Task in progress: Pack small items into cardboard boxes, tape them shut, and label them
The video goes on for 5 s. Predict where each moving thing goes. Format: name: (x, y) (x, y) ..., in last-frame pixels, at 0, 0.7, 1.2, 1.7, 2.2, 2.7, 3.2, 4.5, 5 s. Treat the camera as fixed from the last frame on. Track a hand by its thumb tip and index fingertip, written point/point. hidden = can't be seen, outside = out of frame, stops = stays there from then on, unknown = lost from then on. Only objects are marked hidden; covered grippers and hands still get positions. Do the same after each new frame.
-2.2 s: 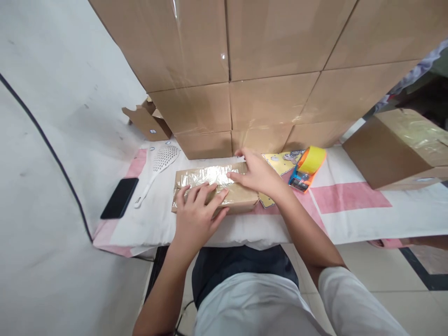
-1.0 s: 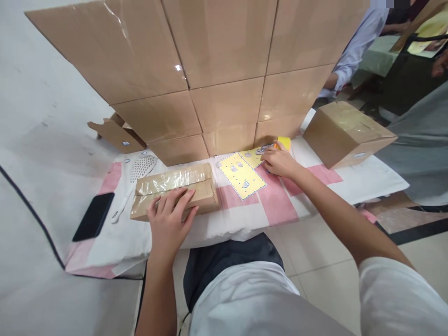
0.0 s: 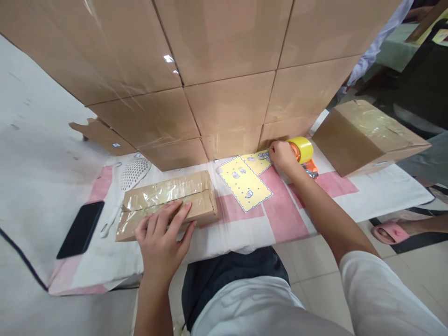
small white and blue sticker: hidden hidden (262, 155) (262, 153) (259, 152) (262, 153) (232, 179) (214, 191) (213, 189)
left hand: (190, 218)/(189, 204) (192, 220)/(190, 207) (265, 159)/(261, 154) (261, 153)/(259, 153) stops
right hand: (273, 150)/(269, 153) (274, 155)/(267, 151) (266, 153)/(262, 154) (266, 152)/(262, 152) (264, 151)/(263, 152) (264, 153)/(259, 154) (235, 177)/(232, 179) (222, 206)/(212, 182) (222, 207)/(218, 183)

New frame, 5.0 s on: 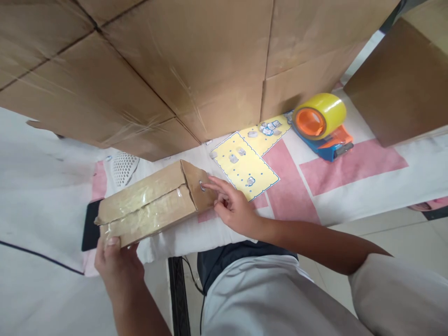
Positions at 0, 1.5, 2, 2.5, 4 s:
taped brown cardboard box: (154, 203) (157, 247) hidden outside (391, 46)
small white and blue sticker: (202, 186) hidden hidden hidden (417, 58)
right hand: (216, 205)/(207, 178) (200, 286)/(203, 216) unknown

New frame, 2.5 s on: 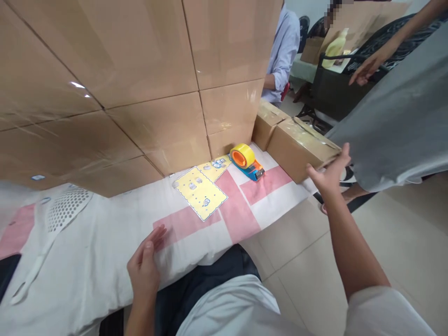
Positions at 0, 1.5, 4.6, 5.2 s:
taped brown cardboard box: (302, 149) (247, 127) stops
white and dark patterned pouch: hidden hidden (63, 238) (155, 219)
left hand: (151, 240)/(160, 230) (0, 151)/(17, 159) (91, 254)/(103, 225) (148, 241)/(156, 219)
right hand: (304, 163)/(345, 146) (250, 204)/(256, 205) unknown

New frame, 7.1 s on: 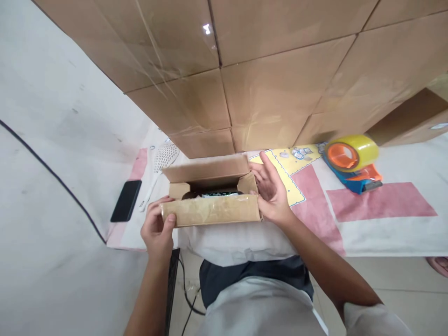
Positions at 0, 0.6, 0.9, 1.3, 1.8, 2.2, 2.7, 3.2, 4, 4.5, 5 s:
orange and blue tape dispenser with yellow roll: (352, 162) (352, 162) (352, 162) (352, 162) (330, 165) (336, 164) (333, 162) (345, 162) (345, 170) (323, 173) (347, 164)
strip of clear tape: hidden hidden hidden hidden hidden hidden hidden hidden (331, 205) (317, 195) (321, 190)
left hand: (173, 212)/(170, 206) (220, 222)/(223, 201) (218, 214)/(221, 195) (217, 215)/(222, 194) (255, 245)/(274, 238) (325, 187)/(320, 185) (337, 188)/(325, 181) (335, 201)/(335, 194) (322, 202)/(321, 205) (331, 183)/(319, 192) (323, 182)/(317, 190)
right hand: (249, 191)/(260, 154) (265, 190)/(251, 177) (290, 167)/(289, 163) (360, 144)/(371, 132) (340, 151)/(324, 162) (349, 158)/(317, 157) (364, 145)/(323, 148) (398, 135)/(335, 138) (415, 125)/(351, 141) (352, 151)/(323, 168) (371, 143)/(349, 157)

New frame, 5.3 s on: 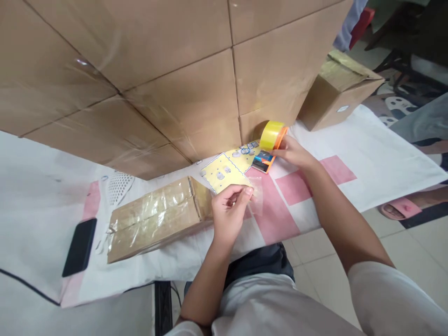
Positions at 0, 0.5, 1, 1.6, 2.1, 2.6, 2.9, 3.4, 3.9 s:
orange and blue tape dispenser with yellow roll: (270, 147) (271, 152) (234, 171) stops
strip of clear tape: (255, 197) (248, 248) (178, 298) (128, 230) (164, 213) (166, 211) (164, 207) hidden hidden
left hand: (251, 186)/(252, 192) (242, 238)/(246, 245) (180, 283)/(185, 287) (127, 260)/(110, 255) (153, 246)/(144, 236) (166, 245)/(166, 238) (177, 240)/(176, 239) (173, 236)/(166, 222) (173, 235)/(164, 222)
right hand: (265, 154)/(265, 141) (265, 143)/(264, 141) (169, 309)/(165, 314) (115, 226)/(144, 220) (162, 200)/(171, 205) (159, 202)/(166, 175) (154, 199)/(175, 195) (249, 154)/(247, 153) (246, 148)/(244, 151)

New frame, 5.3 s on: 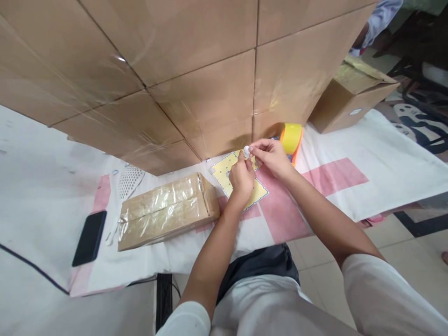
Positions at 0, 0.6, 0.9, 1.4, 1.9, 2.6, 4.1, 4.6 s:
brown cardboard box with flaps: (168, 211) (168, 211) (168, 211) (168, 211) (170, 209) (167, 208) (161, 225) outside
small white and blue sticker: (246, 151) (226, 186) (226, 216) (221, 205) (212, 194) hidden hidden hidden
left hand: (250, 157)/(249, 153) (223, 222)/(226, 218) (224, 224)/(220, 217) (194, 229)/(189, 223) (137, 226)/(117, 225) (135, 228)/(119, 225) (116, 241)/(120, 230) (141, 237)/(148, 225)
right hand: (248, 148)/(249, 151) (227, 191)/(227, 190) (237, 220)/(232, 215) (225, 204)/(224, 208) (215, 195)/(211, 192) (220, 215)/(209, 197) (198, 253)/(210, 184) (410, 211)/outside

